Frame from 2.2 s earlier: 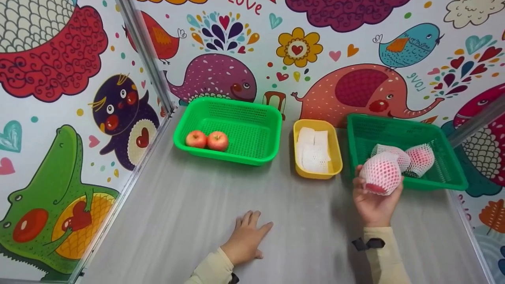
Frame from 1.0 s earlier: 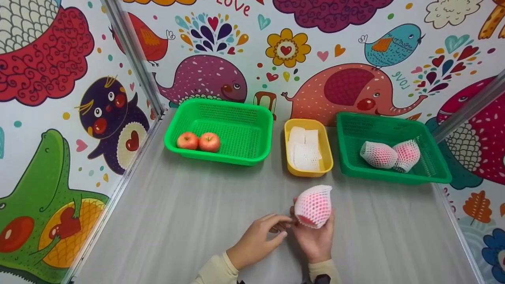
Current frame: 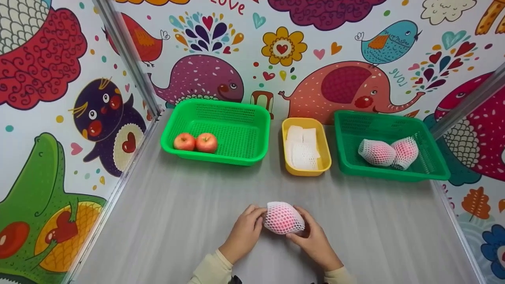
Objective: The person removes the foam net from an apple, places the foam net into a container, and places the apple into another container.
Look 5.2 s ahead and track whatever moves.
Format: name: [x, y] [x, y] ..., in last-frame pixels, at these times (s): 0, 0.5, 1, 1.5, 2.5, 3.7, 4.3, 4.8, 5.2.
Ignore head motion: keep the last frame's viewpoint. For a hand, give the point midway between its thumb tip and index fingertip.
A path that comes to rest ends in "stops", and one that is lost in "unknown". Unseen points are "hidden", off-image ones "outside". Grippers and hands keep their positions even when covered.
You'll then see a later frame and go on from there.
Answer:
red apple: [281, 219] [279, 219] [274, 221] [268, 218] [270, 222] [270, 223] [270, 211] [243, 153] [231, 138]
white foam net: [283, 218] [283, 218] [286, 220] [300, 216] [322, 144] [313, 146] stops
left hand: [266, 217] [268, 220] [272, 225] [270, 221] [271, 227] [272, 228] [270, 214] [246, 158] [234, 140]
right hand: [289, 224] [288, 223] [292, 224] [312, 213] [316, 161] [300, 161] stops

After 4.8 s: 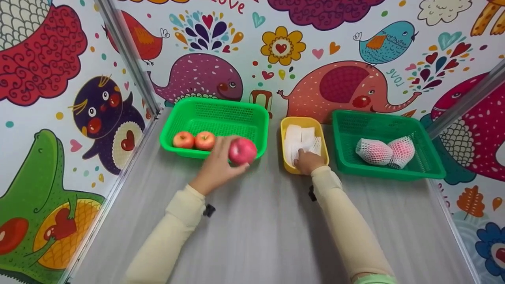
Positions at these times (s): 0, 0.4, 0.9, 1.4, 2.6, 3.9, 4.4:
red apple: [242, 151] [230, 137] [228, 140] [227, 142] stops
left hand: [245, 156] [233, 139] [230, 142] [229, 144] [233, 145] [238, 205] [245, 221]

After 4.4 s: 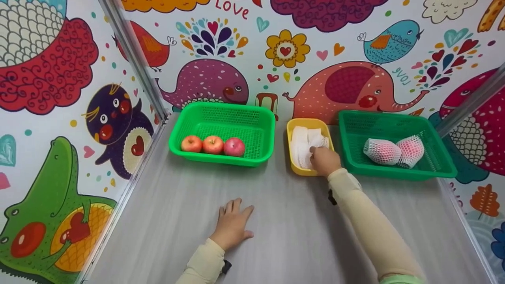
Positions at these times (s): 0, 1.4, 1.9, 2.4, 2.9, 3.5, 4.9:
red apple: [384, 152] [379, 154] [376, 147] [375, 147] [375, 159] [353, 182] [297, 219]
white foam net: [382, 152] [372, 151] [371, 144] [376, 145] [377, 157] [355, 181] [299, 219]
left hand: [254, 223] [254, 223] [254, 223] [253, 223] [253, 223] [254, 224] [289, 234]
right hand: [310, 158] [373, 152] [373, 146] [382, 141] [387, 154] [356, 181] [305, 215]

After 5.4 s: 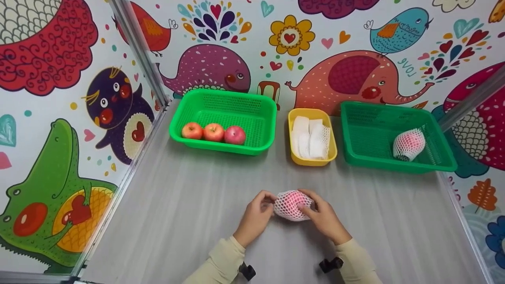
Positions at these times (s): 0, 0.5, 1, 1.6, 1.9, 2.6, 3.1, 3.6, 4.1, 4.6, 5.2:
red apple: [293, 205] [293, 211] [281, 211] [281, 216] [283, 217] [246, 151] [201, 107] [206, 116] stops
white foam net: [294, 205] [296, 211] [309, 195] [315, 115] [307, 126] [307, 129] [306, 128] [306, 128] [307, 126] [304, 127] [304, 127]
left hand: [275, 206] [282, 213] [285, 213] [284, 220] [286, 221] [247, 149] [202, 109] [207, 117] [207, 117] [213, 138] [225, 171]
right hand: [298, 201] [300, 204] [324, 187] [308, 137] [294, 145] [293, 143] [293, 143] [293, 143] [292, 142] [319, 149] [369, 142]

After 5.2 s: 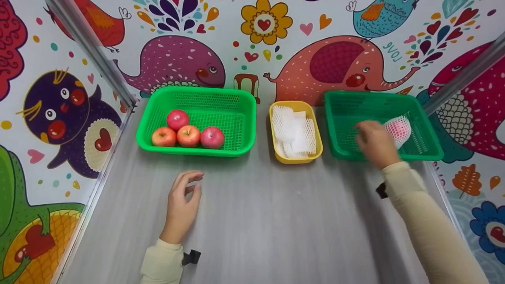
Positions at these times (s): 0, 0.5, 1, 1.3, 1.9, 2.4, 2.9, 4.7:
red apple: [398, 130] [395, 132] [384, 135] [370, 136] [354, 136] [370, 126] hidden [240, 239]
white foam net: [398, 132] [393, 133] [383, 135] [368, 136] [352, 136] [369, 125] hidden hidden
left hand: [202, 183] [195, 187] [196, 187] [196, 187] [192, 190] [182, 199] [175, 215] [244, 243]
right hand: [356, 136] [401, 137] [388, 134] [382, 123] [356, 133] [374, 127] unknown

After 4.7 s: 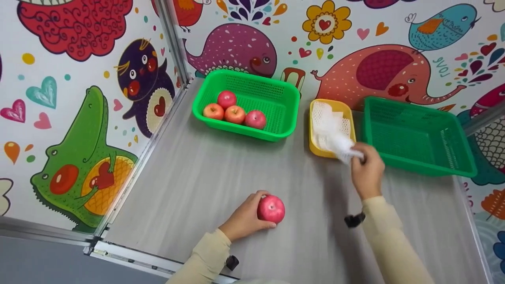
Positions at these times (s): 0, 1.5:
red apple: [271, 209] [250, 96]
left hand: [274, 213] [256, 100]

